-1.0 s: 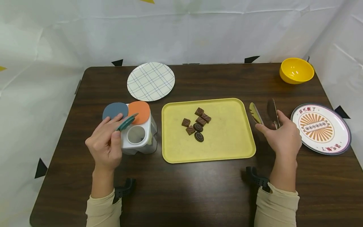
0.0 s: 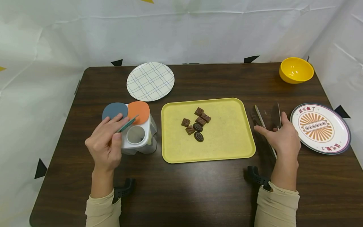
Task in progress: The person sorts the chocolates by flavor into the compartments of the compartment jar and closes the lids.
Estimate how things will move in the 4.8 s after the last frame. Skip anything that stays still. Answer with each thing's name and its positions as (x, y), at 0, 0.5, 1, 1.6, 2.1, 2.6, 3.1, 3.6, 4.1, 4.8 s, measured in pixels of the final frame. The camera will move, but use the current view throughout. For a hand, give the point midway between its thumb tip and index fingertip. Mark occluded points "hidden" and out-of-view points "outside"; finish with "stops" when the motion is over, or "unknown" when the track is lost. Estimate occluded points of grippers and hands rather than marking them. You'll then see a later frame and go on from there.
left hand: (126, 125) (128, 127) (132, 132) stops
right hand: (268, 118) (260, 105) (173, 129) (147, 143) (144, 139) (145, 139) (145, 140) (146, 139) (147, 114) (146, 131)

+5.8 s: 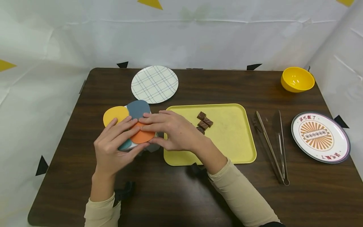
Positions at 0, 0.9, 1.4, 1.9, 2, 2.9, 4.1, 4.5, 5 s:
left hand: (146, 134) (145, 133) (142, 133) (140, 128) stops
right hand: (148, 134) (147, 134) (145, 133) (146, 128) (145, 127) (144, 124) (267, 119) (268, 124) (269, 124)

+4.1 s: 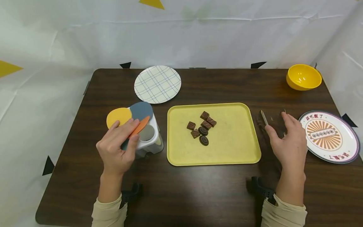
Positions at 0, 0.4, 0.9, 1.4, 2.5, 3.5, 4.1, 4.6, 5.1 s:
metal tongs: (280, 146) (280, 145) (280, 145) (280, 140) (243, 136) (243, 133) (245, 134) (245, 133) (240, 130)
rectangular brown chocolate: (211, 122) (211, 122) (211, 122) (211, 122) (211, 122) (210, 121) (211, 120) (210, 117) (201, 116)
right hand: (272, 118) (273, 124) (274, 123) (275, 122) (226, 123) (223, 123) (225, 122) (225, 120) (218, 121)

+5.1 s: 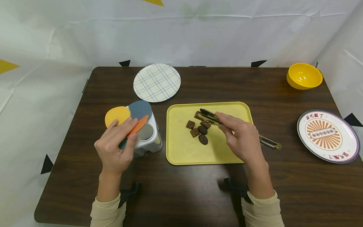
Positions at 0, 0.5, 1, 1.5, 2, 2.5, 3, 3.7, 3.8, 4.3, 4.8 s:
metal tongs: (239, 130) (229, 130) (214, 131) (196, 131) (190, 131) (190, 130) (214, 125) (238, 132) stops
rectangular brown chocolate: (200, 116) (187, 119) (171, 124) (152, 130) (146, 131) hidden hidden hidden hidden hidden hidden
right hand: (217, 120) (206, 123) (192, 128) (174, 131) (168, 130) (165, 130) (191, 121) (218, 121) (218, 122) (216, 123) (215, 123)

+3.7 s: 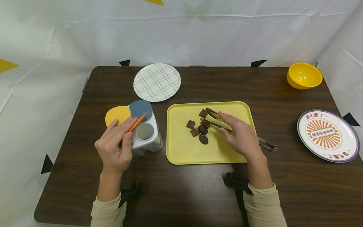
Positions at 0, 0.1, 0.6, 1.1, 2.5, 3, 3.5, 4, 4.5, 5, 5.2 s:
metal tongs: (238, 132) (238, 132) (238, 132) (238, 132) (243, 122) (234, 121) (208, 125) (190, 128) (187, 129) stops
rectangular brown chocolate: (206, 124) (206, 124) (206, 124) (206, 122) (205, 107) (193, 110) (167, 123) (150, 131) (147, 132) hidden hidden
right hand: (219, 121) (218, 122) (216, 123) (215, 123) (220, 113) (209, 114) (185, 123) (168, 129) (165, 129) stops

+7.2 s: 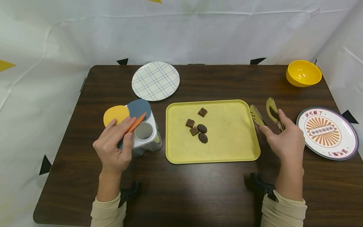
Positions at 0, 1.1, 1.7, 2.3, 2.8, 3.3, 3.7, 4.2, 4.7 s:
metal tongs: (277, 134) (287, 146) (287, 147) stops
left hand: (136, 125) (136, 125) (136, 124) (138, 127) (143, 132) stops
right hand: (268, 117) (278, 125) (279, 124) (270, 113) (208, 122) (159, 138) (153, 138) stops

